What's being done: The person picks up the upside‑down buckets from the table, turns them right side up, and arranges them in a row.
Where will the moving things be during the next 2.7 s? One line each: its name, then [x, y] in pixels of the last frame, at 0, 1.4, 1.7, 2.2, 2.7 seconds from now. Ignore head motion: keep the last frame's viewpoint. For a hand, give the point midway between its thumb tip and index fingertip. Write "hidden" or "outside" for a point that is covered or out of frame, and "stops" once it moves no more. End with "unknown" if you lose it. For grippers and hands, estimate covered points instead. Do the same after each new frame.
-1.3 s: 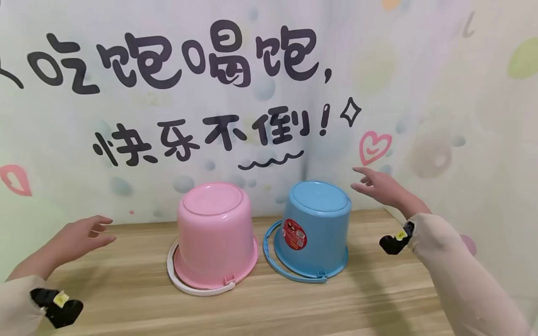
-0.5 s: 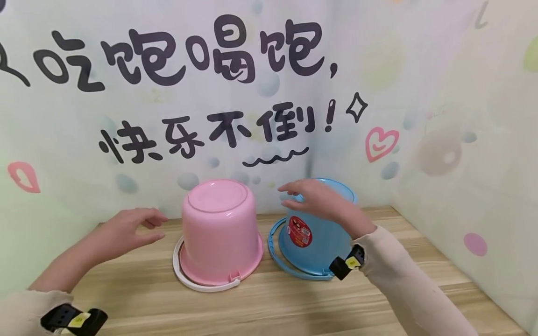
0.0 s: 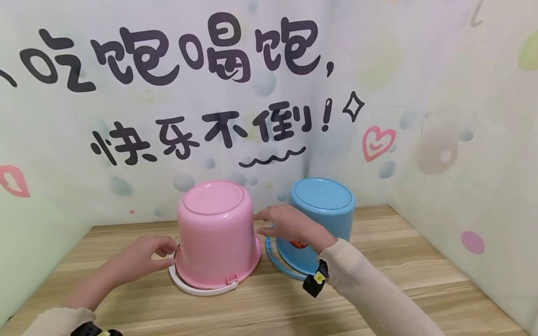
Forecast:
left hand: [179, 258] [191, 290] [191, 290] [188, 286] [185, 275]
right hand: [254, 227] [256, 260] [257, 258] [254, 258] [253, 252]

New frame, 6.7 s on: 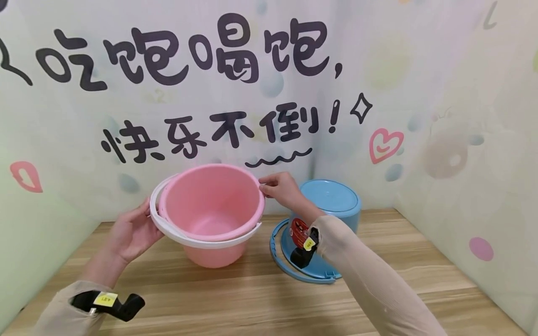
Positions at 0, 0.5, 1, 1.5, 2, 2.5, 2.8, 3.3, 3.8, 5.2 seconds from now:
pink plastic bucket with white handle: [212, 216] [213, 226] stops
left hand: [157, 198] [155, 205] [156, 206] [156, 210] [157, 220] [163, 229] [164, 230] [164, 230] [162, 235] [198, 275]
right hand: [258, 184] [256, 190] [255, 190] [255, 190] [255, 190] [255, 190] [255, 190] [255, 189] [260, 189] [303, 225]

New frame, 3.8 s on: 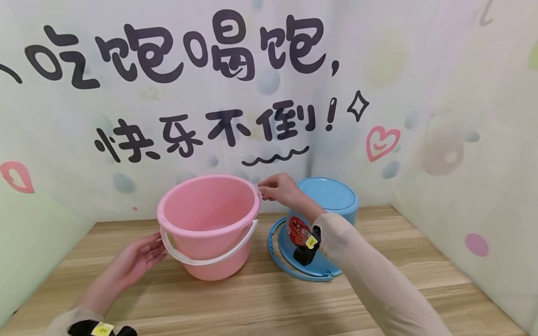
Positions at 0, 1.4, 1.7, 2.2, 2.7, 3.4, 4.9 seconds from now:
left hand: [158, 236] [194, 275] [220, 276] [265, 267] [287, 247] [295, 252] [304, 265]
right hand: [257, 188] [300, 224] [313, 228] [342, 234] [355, 234] [354, 234] [352, 237]

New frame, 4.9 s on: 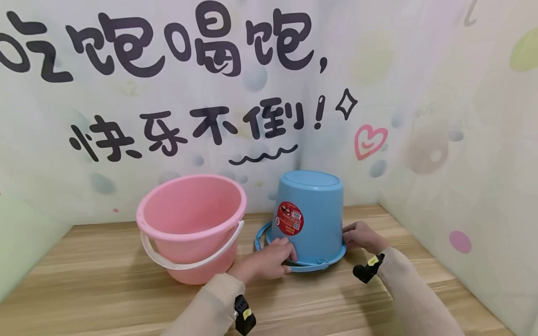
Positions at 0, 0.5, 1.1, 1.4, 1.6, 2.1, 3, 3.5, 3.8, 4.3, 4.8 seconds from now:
blue plastic bucket with red sticker: [308, 219] [309, 210] [309, 203] [311, 201] [309, 201] [307, 205] [315, 215] [317, 221] [316, 221] [323, 222] [329, 219]
left hand: [291, 266] [297, 254] [303, 243] [307, 238] [306, 234] [302, 223] [300, 212] [298, 211] [294, 207] [290, 202] [282, 199]
right hand: [340, 236] [343, 229] [354, 224] [353, 220] [352, 215] [350, 212] [357, 197] [357, 193] [354, 188] [353, 182] [353, 174]

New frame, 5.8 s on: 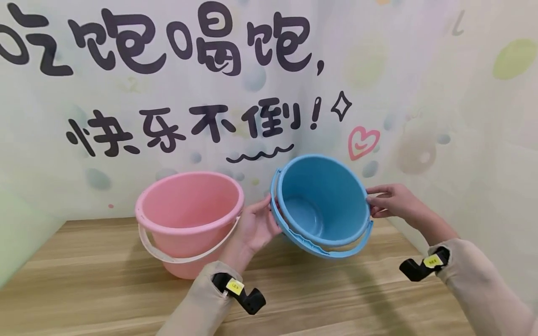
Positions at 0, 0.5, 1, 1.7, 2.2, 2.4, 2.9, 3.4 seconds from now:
blue plastic bucket with red sticker: [320, 203] [317, 216] [314, 224] stops
left hand: [275, 191] [273, 191] [272, 196] [265, 214] [265, 218] [265, 218] [266, 225] unknown

